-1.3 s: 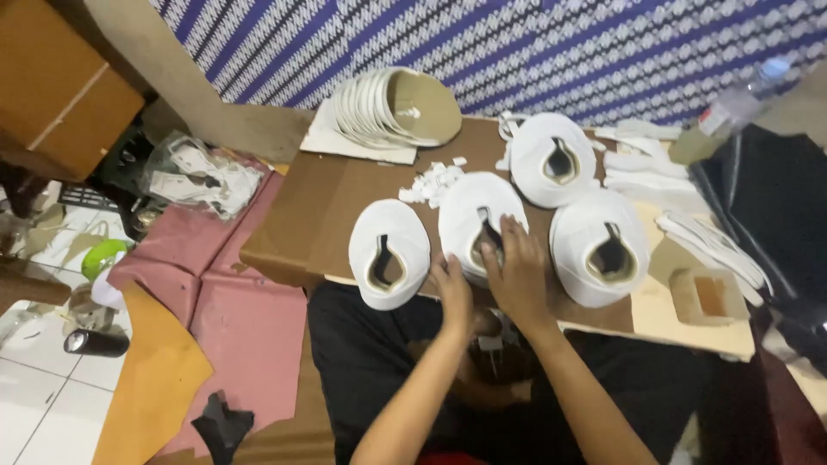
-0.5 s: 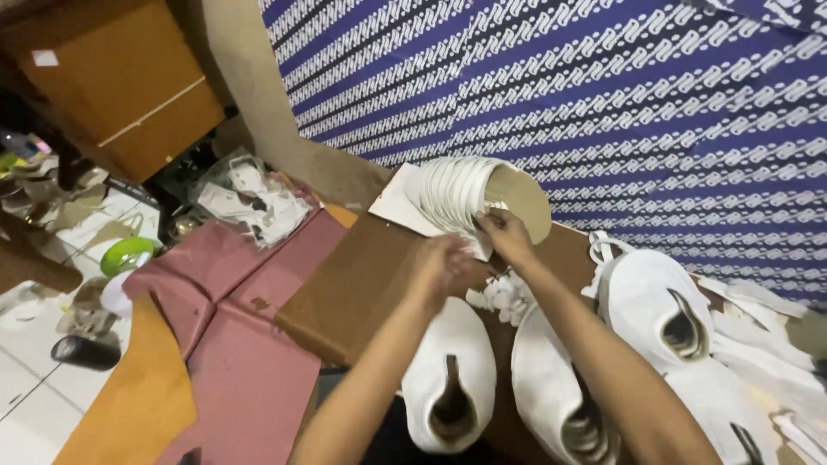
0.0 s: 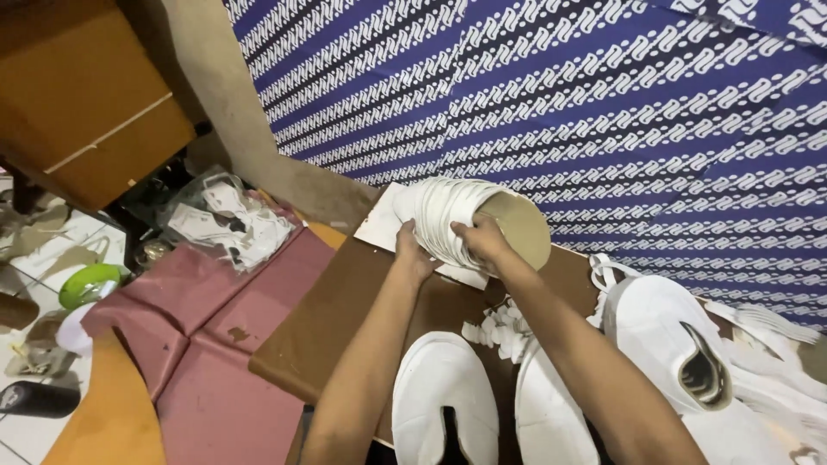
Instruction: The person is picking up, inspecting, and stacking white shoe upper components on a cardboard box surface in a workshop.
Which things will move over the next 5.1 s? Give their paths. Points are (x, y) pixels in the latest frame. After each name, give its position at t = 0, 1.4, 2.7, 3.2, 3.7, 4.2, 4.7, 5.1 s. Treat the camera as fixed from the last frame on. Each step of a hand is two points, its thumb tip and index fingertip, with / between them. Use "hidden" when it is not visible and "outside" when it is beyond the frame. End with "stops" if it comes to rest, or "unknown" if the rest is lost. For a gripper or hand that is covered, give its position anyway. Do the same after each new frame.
tall nested stack of white shoe uppers: (473, 227) outside (653, 394) (617, 393) (661, 441) outside outside (645, 456)
left hand: (413, 214)/(428, 221) outside/(669, 440) (548, 460)/(577, 416) (565, 431)/(591, 398) outside/(622, 427) outside outside outside/(601, 445)
right hand: (443, 224)/(454, 223) outside outside outside outside outside outside outside

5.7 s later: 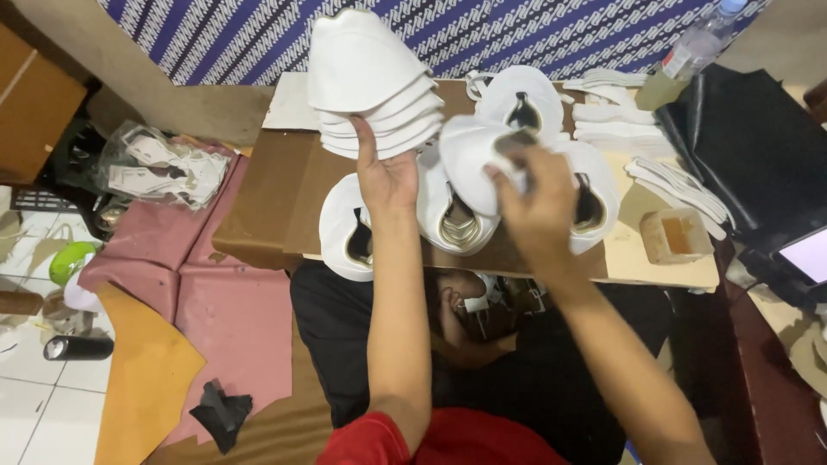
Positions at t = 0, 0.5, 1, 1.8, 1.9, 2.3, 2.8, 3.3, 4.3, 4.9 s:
tall nested stack of white shoe uppers: (371, 88) (389, 97) (445, 154) (429, 161) (431, 161) (431, 160) (438, 159) (445, 160) (349, 128) (440, 155)
white shoe upper: (486, 161) (462, 195) (476, 227) (476, 227) (476, 227) (476, 227) (476, 227) (476, 227) hidden hidden
white shoe upper: hidden hidden (452, 133) (522, 87) (517, 115) (516, 111) (516, 109) (522, 128) stops
white shoe upper: hidden hidden hidden hidden hidden hidden hidden (447, 145) (455, 198) (478, 238)
left hand: (354, 116)/(363, 97) (378, 135)/(378, 114) (442, 178)/(426, 157) (406, 181)/(406, 161) (410, 182)/(407, 162) (410, 179)/(407, 158) (424, 175)/(414, 159) (434, 177)/(426, 161) (323, 170)/(327, 138) (418, 177)/(417, 148)
right hand: (485, 170)/(504, 159) (444, 238)/(457, 232) (467, 127)/(476, 92) (541, 108)/(540, 83) (527, 143)/(523, 130) (528, 124)/(523, 114) (521, 117)/(523, 89) (470, 130)/(473, 100) (465, 263)/(456, 245) (507, 136)/(540, 97)

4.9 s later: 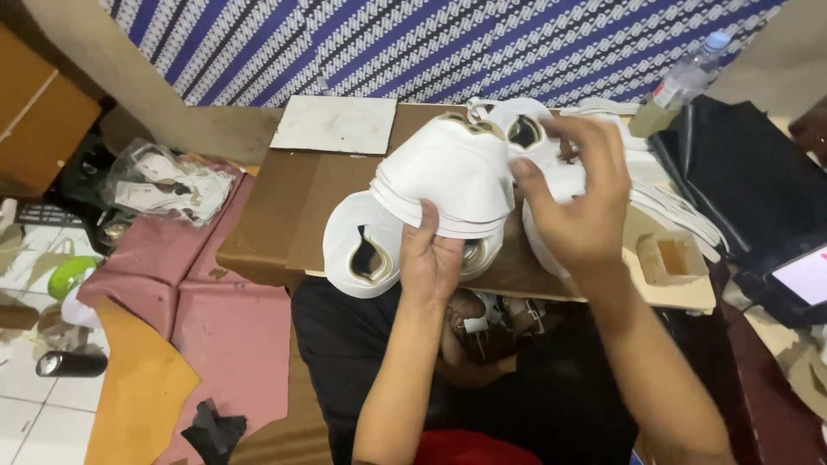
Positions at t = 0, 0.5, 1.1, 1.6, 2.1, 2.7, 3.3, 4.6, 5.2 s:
tall nested stack of white shoe uppers: (446, 174) (454, 179) (397, 169) (338, 158) (358, 161) (364, 162) (359, 163) (398, 178) (455, 196)
white shoe upper: hidden (463, 152) (524, 94) (465, 215) (467, 228) (465, 220) (465, 218) (575, 218) (595, 241)
left hand: (425, 194)/(424, 168) (438, 205)/(434, 174) (365, 199)/(380, 165) (306, 202)/(308, 168) (328, 201)/(327, 168) (328, 199)/(329, 168) (325, 201)/(324, 170) (358, 215)/(365, 178) (428, 216)/(425, 180)
right hand: (512, 157)/(543, 122) (484, 114)/(481, 102) (596, 55)/(604, 53) (477, 214)/(479, 200) (460, 254)/(463, 234) (467, 231)/(473, 219) (469, 217)/(467, 207) (588, 259)/(582, 244) (565, 218)/(595, 158)

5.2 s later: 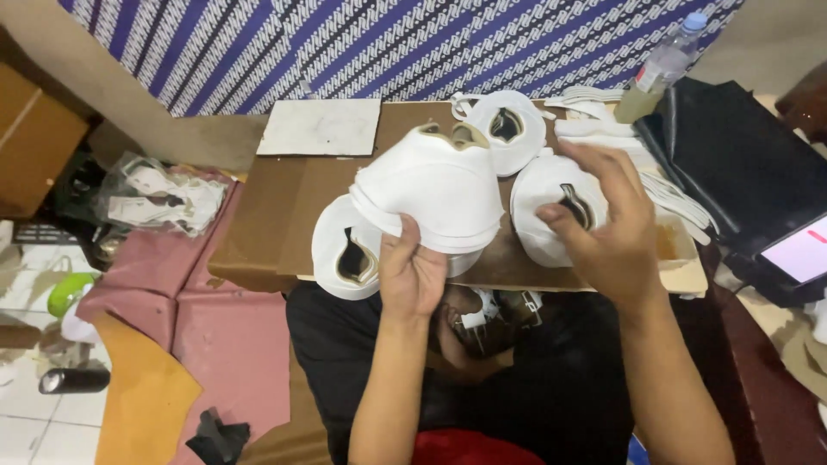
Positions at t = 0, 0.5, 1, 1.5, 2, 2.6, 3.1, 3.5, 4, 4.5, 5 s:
tall nested stack of white shoe uppers: (430, 190) (428, 192) (414, 204) (359, 181) (364, 181) (370, 185) (368, 184) (363, 188) (385, 189) (426, 194) (394, 198)
white shoe upper: hidden (431, 178) (487, 141) (565, 137) (555, 151) (581, 159) (608, 141) (559, 105) (499, 121) stops
white shoe upper: hidden hidden hidden hidden hidden hidden hidden hidden hidden (403, 179) (445, 131)
left hand: (403, 212)/(400, 176) (390, 226)/(418, 184) (397, 226)/(388, 189) (317, 219)/(325, 176) (321, 218)/(326, 180) (331, 219)/(333, 180) (331, 221)/(333, 182) (325, 224)/(329, 187) (357, 216)/(356, 182) (399, 221)/(417, 182) (356, 219)/(377, 176)
right hand: (533, 206)/(560, 144) (453, 164)/(455, 132) (524, 130)/(539, 95) (649, 119)/(658, 103) (616, 138)/(625, 116) (625, 149)/(639, 126) (651, 131)/(671, 108) (580, 112)/(603, 89) (500, 152)/(497, 138) (436, 165)/(452, 153) (511, 94)/(521, 86)

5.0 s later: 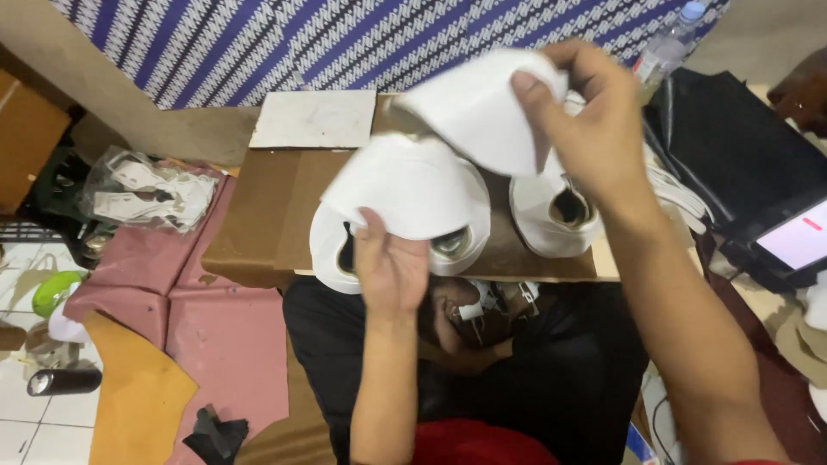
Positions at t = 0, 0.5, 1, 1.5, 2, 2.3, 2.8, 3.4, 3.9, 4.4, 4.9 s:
tall nested stack of white shoe uppers: (401, 187) (362, 187) (441, 186) (455, 202) (438, 199) (402, 187) (423, 126) (345, 224) (346, 233) hidden hidden
small pile of white shoe uppers: (336, 248) (336, 248) (336, 248) (336, 248) (336, 248) (336, 248) (336, 248) (336, 248) (336, 248) (334, 227) (338, 223)
white shoe upper: (485, 110) (585, 160) (562, 209) (562, 209) (562, 209) hidden hidden hidden hidden hidden hidden
white shoe upper: hidden hidden hidden (468, 178) (601, 146) (567, 195) (559, 196) stops
left hand: (364, 210)/(382, 165) (318, 220)/(329, 173) (399, 202)/(416, 163) (411, 219)/(439, 174) (382, 219)/(414, 174) (338, 208)/(369, 162) (385, 137)/(404, 104) (290, 270)/(294, 255) (301, 261)/(299, 252) (308, 251)/(326, 252) (315, 264)/(345, 263)
right hand: (523, 80)/(532, 71) (586, 191)/(599, 180) (565, 195)/(588, 165) (506, 156)/(513, 131) (662, 128)/(678, 118) (581, 210)/(591, 201) (550, 228)/(578, 191) (392, 222)/(384, 203) (341, 265)/(372, 222) (334, 297)/(338, 264) (336, 278)/(355, 265)

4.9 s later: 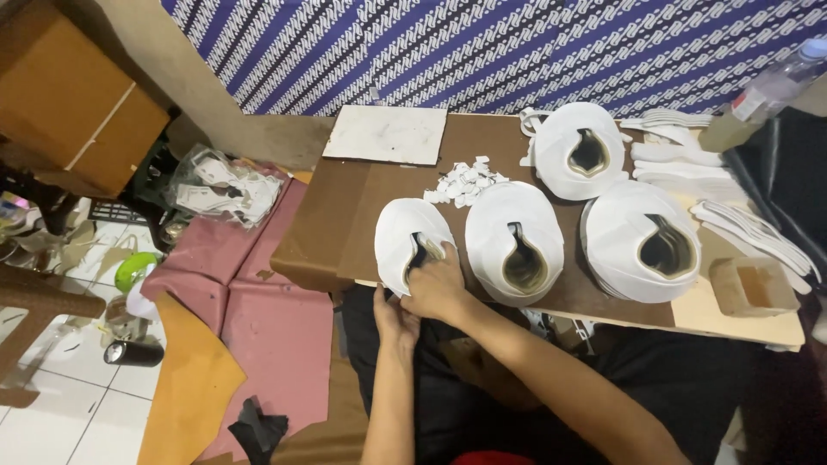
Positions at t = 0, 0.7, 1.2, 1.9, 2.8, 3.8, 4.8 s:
small pile of white shoe uppers: (415, 247) (419, 120) (434, 124) (429, 131) (450, 138) stops
thick pile of white shoe uppers: (641, 242) (641, 242) (641, 242) (641, 242) (642, 241) (640, 239) (726, 217)
left hand: (378, 280)/(405, 282) (417, 266)/(424, 258) (428, 287)/(429, 280) (438, 285)/(433, 277) (530, 302)/(489, 262) (518, 299)/(486, 265) (515, 307)/(481, 275)
right hand: (403, 299)/(421, 288) (411, 177)/(438, 167) (418, 163)/(433, 162) (417, 157)/(421, 151) (646, 308)/(654, 267) (618, 277)/(650, 275) (771, 226)/(765, 212)

